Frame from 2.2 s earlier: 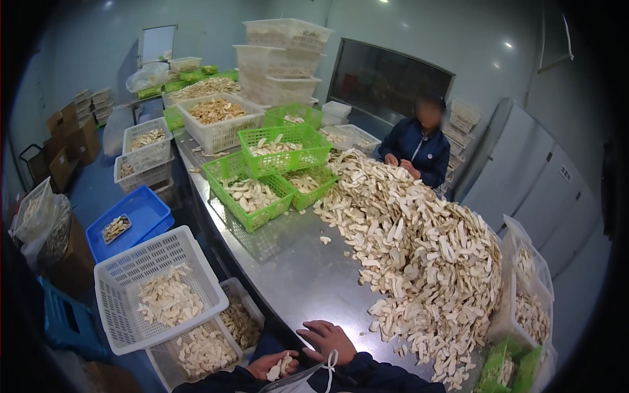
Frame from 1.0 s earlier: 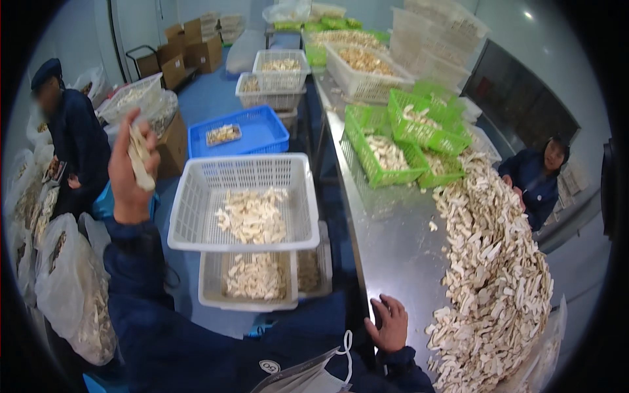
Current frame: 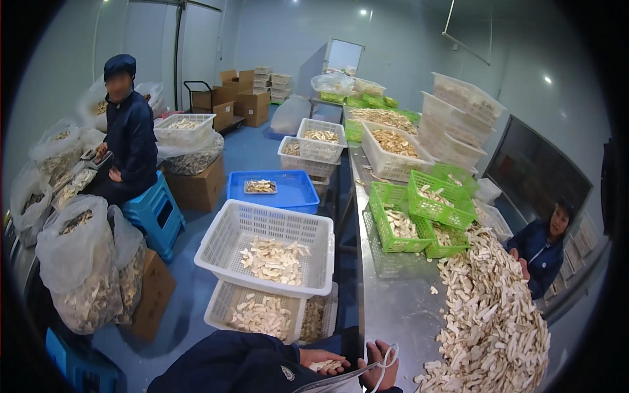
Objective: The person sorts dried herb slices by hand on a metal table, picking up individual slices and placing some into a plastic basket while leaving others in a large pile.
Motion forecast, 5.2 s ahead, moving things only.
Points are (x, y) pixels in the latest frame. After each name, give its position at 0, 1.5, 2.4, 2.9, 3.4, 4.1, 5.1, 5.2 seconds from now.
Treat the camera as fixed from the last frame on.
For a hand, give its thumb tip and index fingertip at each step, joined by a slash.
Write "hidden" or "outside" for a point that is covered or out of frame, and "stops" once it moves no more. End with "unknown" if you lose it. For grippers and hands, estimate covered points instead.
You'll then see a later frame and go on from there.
handful of dried herb slices: (326, 367) (330, 333) hidden hidden hidden hidden hidden hidden
left hand: (345, 358)/(350, 365) (348, 312)/(363, 311) (332, 341)/(339, 348) (333, 356)/(341, 363) (335, 356)/(343, 363) (334, 354)/(344, 361) (325, 346)/(331, 350) (339, 367)/(344, 373)
right hand: (360, 361)/(372, 344) (359, 363)/(370, 347) (363, 366)/(374, 349) (360, 365)/(371, 348) (361, 364)/(372, 347) (361, 364)/(371, 348) (360, 368)/(371, 351) outside/(392, 380)

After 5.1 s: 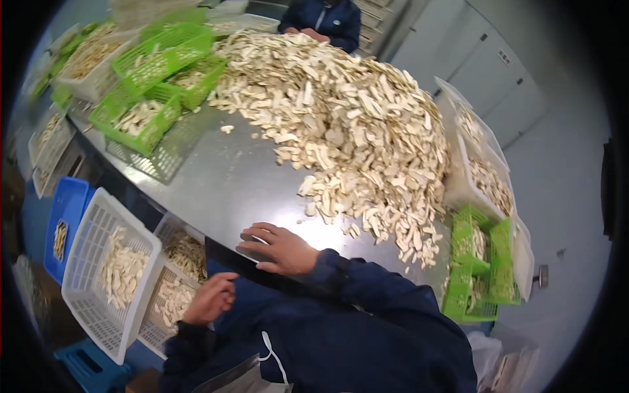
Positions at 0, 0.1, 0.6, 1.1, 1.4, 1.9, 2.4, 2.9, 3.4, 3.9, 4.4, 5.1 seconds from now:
narrow pale herb slice: hidden hidden hidden hidden hidden hidden hidden hidden hidden hidden (281, 215) (299, 218)
left hand: (220, 282)/(228, 276) (255, 274)/(264, 271) (249, 271)/(262, 270) (253, 270)/(264, 269) (245, 273)/(261, 271) (248, 272)/(262, 271) (247, 279)/(258, 275) (262, 224)/(271, 212) (261, 223)/(272, 209) (266, 223)/(275, 211) (276, 230)/(280, 221) (281, 230)/(282, 228)
right hand: (263, 264)/(249, 244) (309, 260)/(299, 243) (327, 197)/(318, 180) (325, 172)/(324, 150) (319, 183)/(306, 167) (304, 152)/(306, 131) (314, 180)/(305, 165) (317, 188)/(304, 168) (323, 192)/(314, 171) (322, 179)/(324, 171) (287, 221)/(282, 216) (299, 222)/(292, 215)

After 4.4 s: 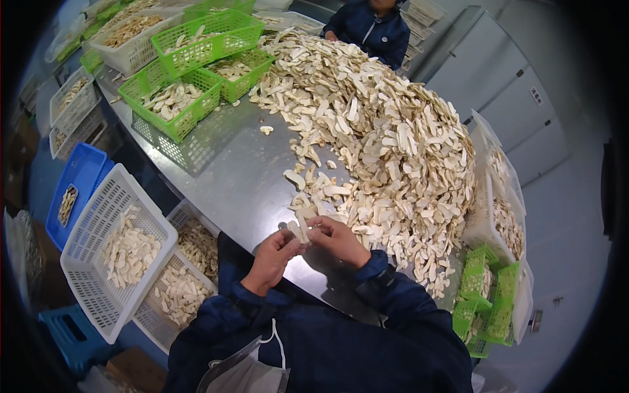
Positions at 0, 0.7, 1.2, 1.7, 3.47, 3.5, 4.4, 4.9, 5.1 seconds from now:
small stack of long pale herb slices: (295, 231) (301, 234) hidden hidden (288, 243) (288, 244) stops
narrow pale herb slice: (304, 225) (321, 230) (332, 219) hidden hidden hidden hidden hidden hidden
curved beige herb slice: hidden hidden hidden hidden (321, 237) (322, 237) (333, 240) (341, 250) (377, 234)
left hand: (297, 239)/(302, 230) (302, 240)/(302, 238) (288, 238)/(279, 220) (291, 240)/(289, 224) (271, 222)/(294, 217) (270, 223)/(294, 217) (281, 229)/(295, 226) (286, 232)/(295, 225) (286, 232)/(295, 226)
right hand: (309, 232)/(304, 226) (321, 234)/(314, 226) (338, 235)/(335, 224) (335, 226)/(337, 210) (333, 243)/(330, 234) (335, 248)/(334, 242) (373, 238)/(369, 229) (341, 255)/(341, 245) (380, 244)/(383, 237)

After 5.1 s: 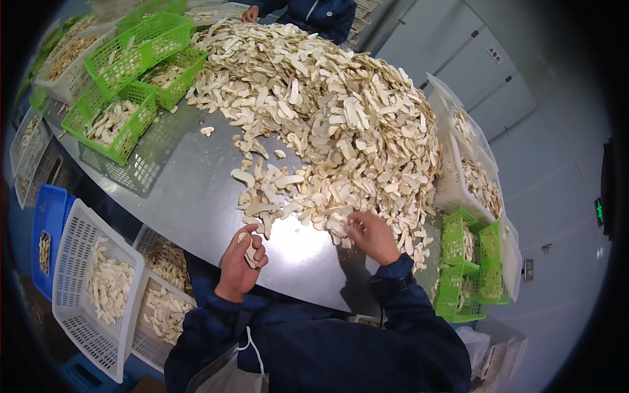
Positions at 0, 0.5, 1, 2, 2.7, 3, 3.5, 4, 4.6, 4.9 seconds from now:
small stack of long pale herb slices: (249, 251) (251, 250) (265, 250) (264, 259) (260, 258) (260, 258) hidden hidden hidden hidden
broad white herb slice: hidden (341, 204) (271, 240) (266, 241) (258, 238) (258, 237) (264, 233) (267, 233) (262, 231) (262, 231)
left hand: (246, 235)/(254, 226) (248, 233)/(258, 224) (256, 228)/(273, 220) (277, 246)/(278, 223) (270, 242)/(270, 224) (270, 239)/(271, 223) (277, 234)/(281, 220) (278, 231)/(284, 219) (273, 231)/(276, 219) (272, 230)/(276, 218)
right hand: (349, 229)/(350, 221) (352, 207)/(354, 199) (294, 232)/(285, 221) (309, 226)/(298, 219) (299, 228)/(293, 221) (299, 227)/(293, 220) (311, 225)/(298, 216) stops

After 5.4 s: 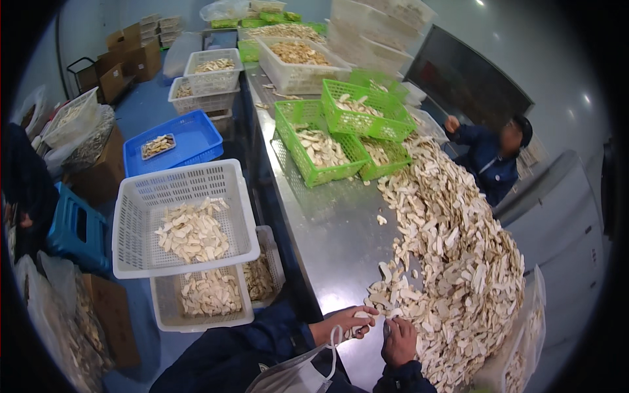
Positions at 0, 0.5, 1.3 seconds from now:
left hand: (372, 321)/(379, 315) (362, 318)/(370, 311) (363, 309)/(373, 306)
right hand: (389, 333)/(389, 323) (403, 321)/(403, 308) (408, 306)/(415, 290)

